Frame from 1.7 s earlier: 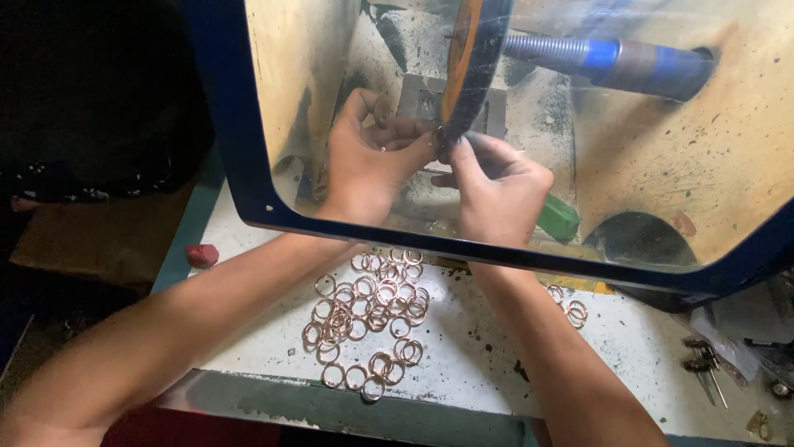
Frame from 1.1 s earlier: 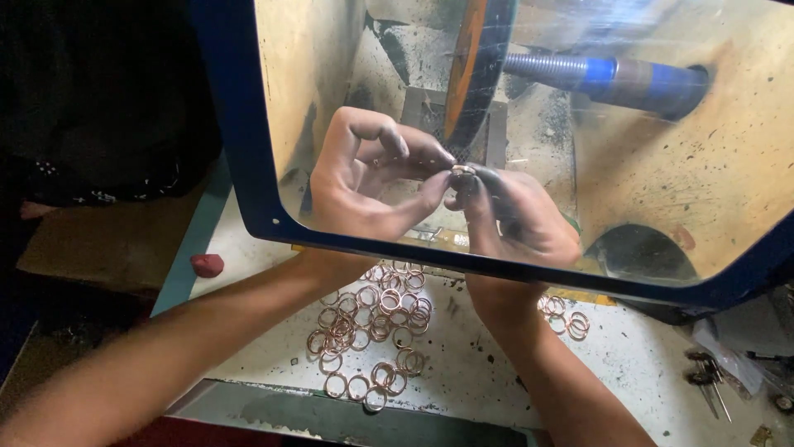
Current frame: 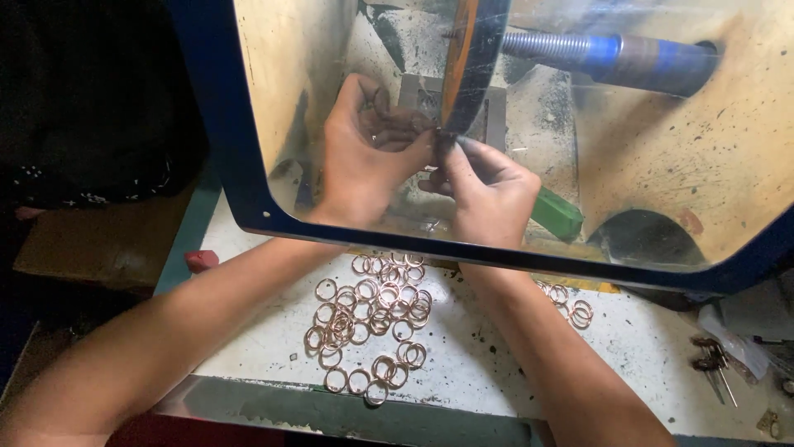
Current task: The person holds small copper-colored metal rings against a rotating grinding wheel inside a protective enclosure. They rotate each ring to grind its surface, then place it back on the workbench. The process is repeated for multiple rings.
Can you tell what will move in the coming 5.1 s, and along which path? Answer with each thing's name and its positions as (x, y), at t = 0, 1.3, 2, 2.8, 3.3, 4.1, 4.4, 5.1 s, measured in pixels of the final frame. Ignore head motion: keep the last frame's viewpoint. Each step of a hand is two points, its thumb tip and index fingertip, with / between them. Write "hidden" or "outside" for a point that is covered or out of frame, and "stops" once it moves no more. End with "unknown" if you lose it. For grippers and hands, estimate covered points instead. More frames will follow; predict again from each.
small copper-colored metal ring: (439, 135) (450, 150) (454, 141) (434, 129) (451, 147) (433, 131) (446, 134) (437, 134)
left hand: (439, 132)/(388, 113) (440, 157)/(386, 135) (446, 145)/(392, 118) (428, 128)/(382, 109) (448, 149)/(404, 141) (430, 138)/(386, 121) (441, 136)/(395, 102) (437, 135)/(393, 111)
right hand: (440, 139)/(437, 141) (451, 160)/(461, 146) (455, 155)/(459, 146) (439, 135)/(435, 132) (456, 155)/(463, 143) (439, 137)/(441, 138) (450, 148)/(454, 137) (440, 135)/(438, 136)

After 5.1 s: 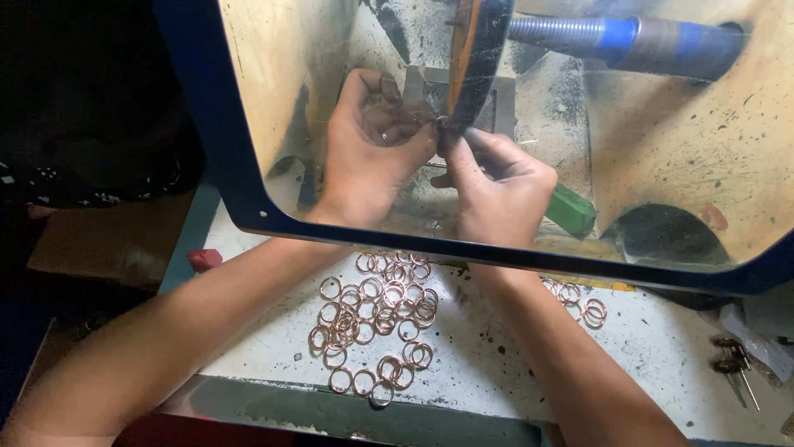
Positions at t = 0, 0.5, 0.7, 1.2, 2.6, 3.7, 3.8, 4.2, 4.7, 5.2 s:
small copper-colored metal ring: (442, 125) (456, 132) (451, 132) (444, 124) (442, 126) (448, 128) (454, 137) (441, 126) (448, 140) (443, 135)
left hand: (442, 127)/(395, 102) (448, 135)/(409, 90) (447, 131)/(400, 93) (449, 122)/(396, 87) (445, 131)/(397, 103) (447, 134)/(405, 80) (451, 139)/(422, 89) (445, 132)/(408, 97) (439, 152)/(424, 124) (432, 120)/(427, 106)
right hand: (445, 127)/(443, 128) (459, 144)/(461, 137) (457, 139)/(451, 135) (450, 131)/(449, 126) (450, 134)/(452, 131) (454, 141)/(456, 132) (462, 144)/(463, 134) (445, 132)/(445, 131) (450, 152)/(448, 151) (446, 131)/(435, 118)

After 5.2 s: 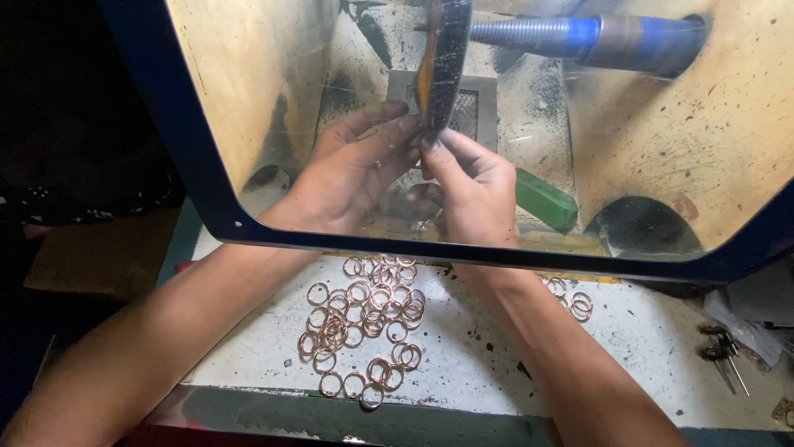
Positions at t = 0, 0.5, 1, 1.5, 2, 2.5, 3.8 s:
left hand: (411, 126)/(408, 113) (417, 152)/(415, 145) (426, 143)/(416, 150) (415, 118)/(412, 113) (409, 142)/(409, 133) (428, 154)/(422, 139) (421, 151)/(410, 150)
right hand: (425, 137)/(415, 124) (435, 155)/(424, 144) (446, 143)/(425, 144) (438, 157)/(416, 124) (420, 158)/(430, 140) (437, 149)/(436, 142) (448, 144)/(429, 144)

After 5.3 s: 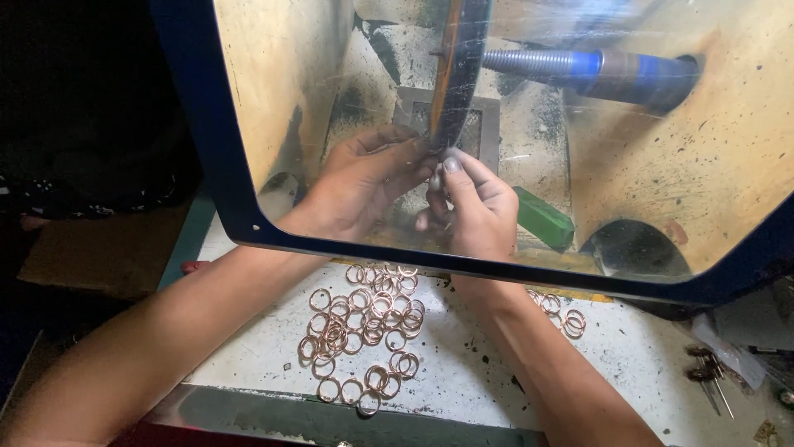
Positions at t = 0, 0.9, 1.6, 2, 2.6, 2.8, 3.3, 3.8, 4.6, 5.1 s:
left hand: (427, 146)/(418, 139) (418, 168)/(412, 157) (430, 169)/(415, 139) (430, 173)/(429, 150) (434, 154)/(410, 135) (440, 156)/(414, 140) (440, 155)/(415, 149) (447, 155)/(419, 157) (436, 148)/(427, 148) (425, 151)/(414, 155)
right hand: (450, 161)/(430, 154) (441, 174)/(431, 161) (432, 175)/(430, 158) (440, 175)/(447, 166) (431, 172)/(440, 157) (432, 167)/(440, 154) (436, 157)/(438, 152) (432, 159)/(437, 149) (435, 157)/(438, 144) (435, 162)/(436, 155)

